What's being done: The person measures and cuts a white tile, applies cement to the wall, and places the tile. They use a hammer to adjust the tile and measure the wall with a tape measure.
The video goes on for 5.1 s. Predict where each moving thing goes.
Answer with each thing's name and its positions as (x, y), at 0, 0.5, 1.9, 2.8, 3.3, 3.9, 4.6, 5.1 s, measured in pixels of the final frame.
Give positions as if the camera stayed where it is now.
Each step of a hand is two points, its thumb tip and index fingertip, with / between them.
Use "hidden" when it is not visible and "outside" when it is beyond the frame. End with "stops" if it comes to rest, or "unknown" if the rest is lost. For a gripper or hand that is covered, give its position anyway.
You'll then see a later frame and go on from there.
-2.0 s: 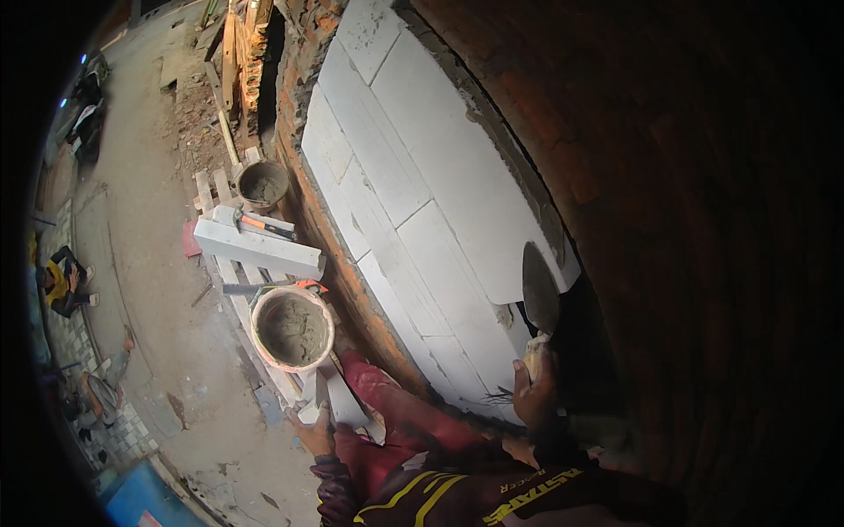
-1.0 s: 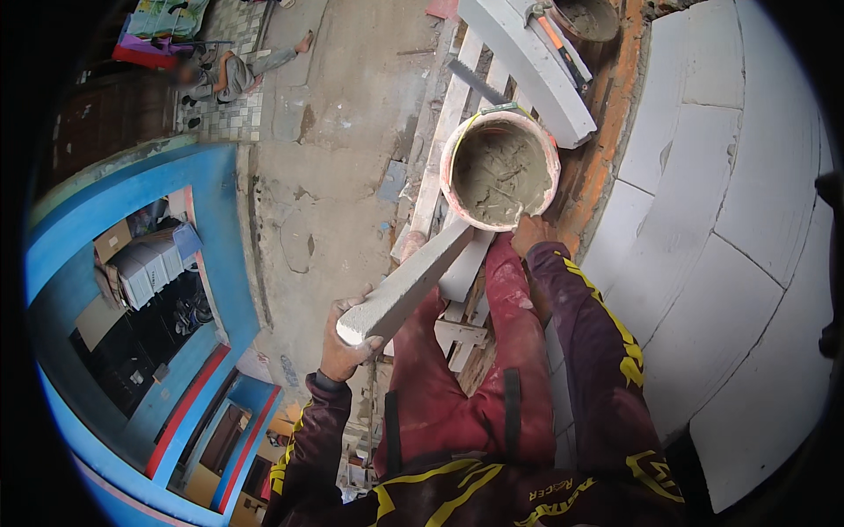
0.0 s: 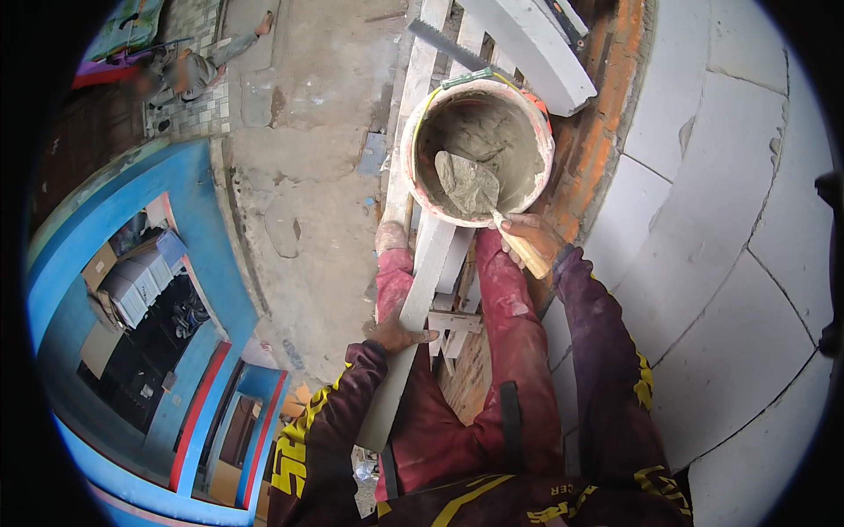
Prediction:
wooden-handled trowel: (491, 211) (512, 269) (493, 214) (479, 192) stops
long narrow white block: (410, 323) (382, 350) (378, 330) (816, 160) (793, 185) (812, 236) (830, 283) hidden
left hand: (433, 340)/(406, 302) (369, 429)/(363, 385) (364, 420)/(337, 385) outside unknown
right hand: (503, 223)/(499, 231) (509, 304)/(508, 292) (491, 256)/(502, 245) (526, 472)/(599, 425) (632, 470)/(685, 459) (655, 500)/(696, 480) outside/(706, 511) unknown

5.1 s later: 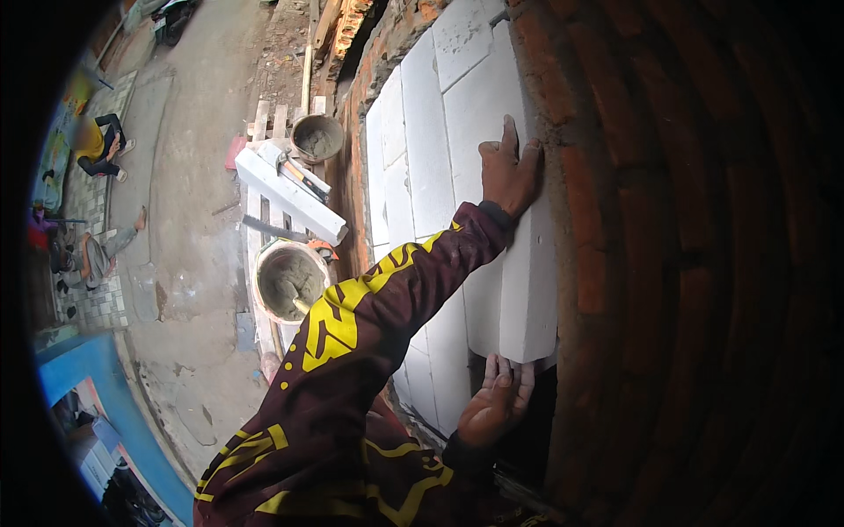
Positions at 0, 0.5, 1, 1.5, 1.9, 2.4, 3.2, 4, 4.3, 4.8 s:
long narrow white block: (527, 211) (533, 210) (531, 197) (533, 199) (536, 188) (533, 179) (536, 195) (545, 237) stops
left hand: (536, 143)/(505, 120) (535, 137)/(508, 117) (538, 136)/(511, 116) (536, 139)/(509, 120) (547, 176)/(517, 151) (546, 178)/(522, 152) (535, 234)/(497, 199) (289, 410)/(270, 403) (284, 422)/(266, 426) (265, 335)/(264, 343)
right hand: (508, 376)/(527, 354) (511, 359)/(531, 346) (527, 352)/(526, 348) (530, 348)/(529, 343) (536, 345)/(522, 348) (539, 344)/(521, 351) (532, 366)/(539, 346) (346, 301)/(351, 298) (326, 215)/(330, 199) (303, 198)/(312, 196)

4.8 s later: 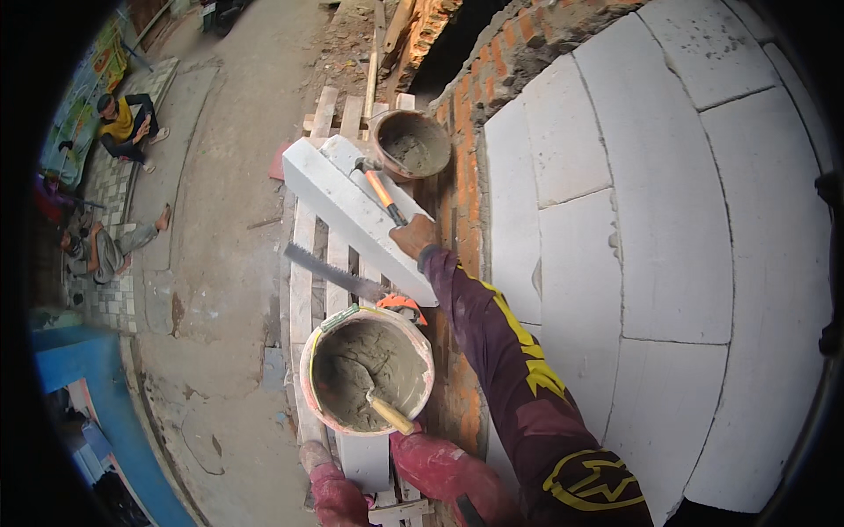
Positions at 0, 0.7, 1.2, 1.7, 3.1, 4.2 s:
left hand: (309, 418)/(305, 424) (723, 432)/(728, 367) (810, 378)/(818, 289) (814, 355)/(814, 284) (788, 418)/(821, 306) (771, 447)/(819, 321)

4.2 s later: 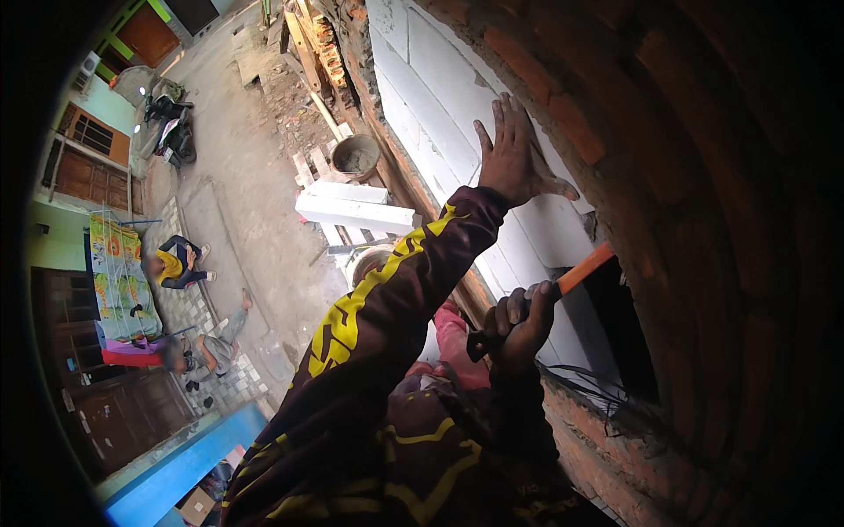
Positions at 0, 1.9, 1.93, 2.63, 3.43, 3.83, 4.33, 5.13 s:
orange-handled claw hammer: (570, 279) (567, 284) (567, 285) (563, 358) (469, 383) (457, 374) (420, 333) (423, 334)
pink and teal tape measure with yellow blade: hidden hidden hidden hidden (445, 390) (445, 390) (445, 390) (439, 410)
left hand: (570, 203)/(512, 102) (565, 191)/(503, 97) (565, 191)/(503, 98) (403, 371)/(379, 365) (404, 406)/(395, 404) (417, 398)/(401, 391) (410, 400)/(395, 387) (403, 401)/(392, 389)
right hand: (557, 291)/(534, 297) (546, 301)/(535, 316) (545, 302)/(535, 317) (539, 378)/(533, 378) (472, 400)/(475, 405) (468, 392)/(472, 386) (433, 361)/(434, 343) (436, 413)/(449, 407)

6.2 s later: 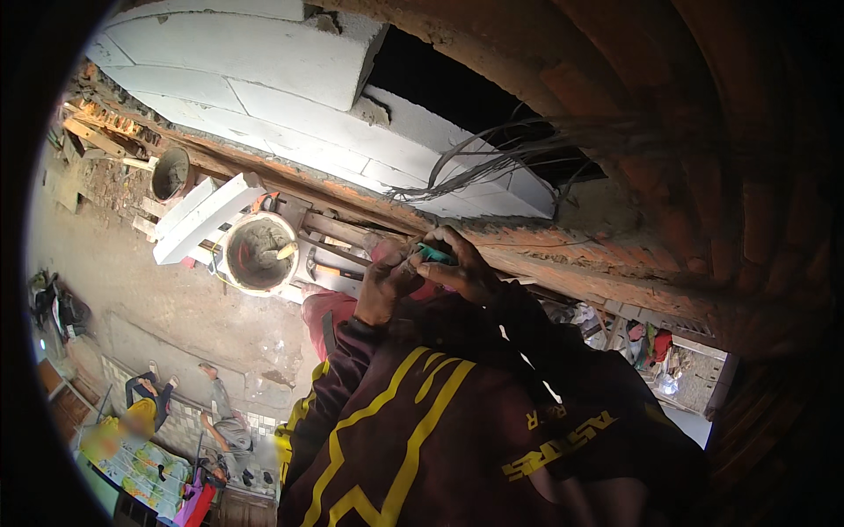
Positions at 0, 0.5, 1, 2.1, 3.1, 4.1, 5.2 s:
pink and teal tape measure with yellow blade: (434, 254) (554, 270) (662, 331) (643, 298) (623, 300) (618, 295) (613, 293)
left hand: (411, 259)/(422, 247) (530, 240)/(530, 236) (421, 119)/(414, 108) (394, 104)/(391, 97) (397, 111)/(397, 110) (392, 102)/(385, 91) (380, 98)/(370, 83)
right hand: (420, 270)/(422, 242) (535, 283)/(540, 262) (625, 339)/(629, 330) (618, 282)/(614, 291) (596, 286)/(592, 297) (603, 277)/(599, 289) (608, 276)/(605, 286)

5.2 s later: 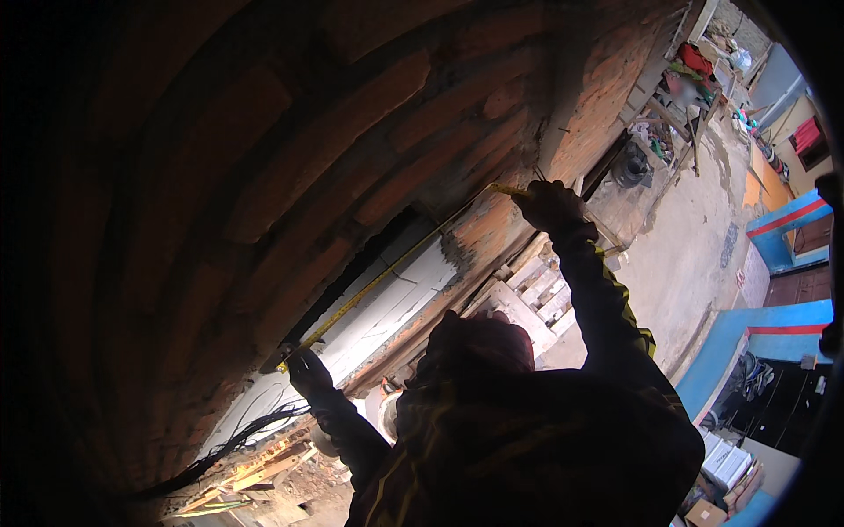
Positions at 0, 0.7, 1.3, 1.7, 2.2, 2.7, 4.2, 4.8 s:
pink and teal tape measure with yellow blade: (535, 199) (530, 202) (568, 269) (472, 312) (444, 384) (421, 367) (343, 392) (344, 396)
left hand: (303, 349)/(295, 346) (299, 350)/(294, 348) (392, 337)/(398, 331) (407, 389)/(415, 377) (439, 414)/(439, 400) (430, 441)/(429, 432) (467, 402)/(477, 413) (466, 401)/(477, 412)
right hand: (516, 197)/(534, 195) (513, 198)/(528, 198) (568, 268)/(569, 259) (471, 326)/(478, 310) (444, 407)/(438, 384) (432, 370)/(431, 364) (347, 397)/(345, 390) (347, 400)/(347, 395)

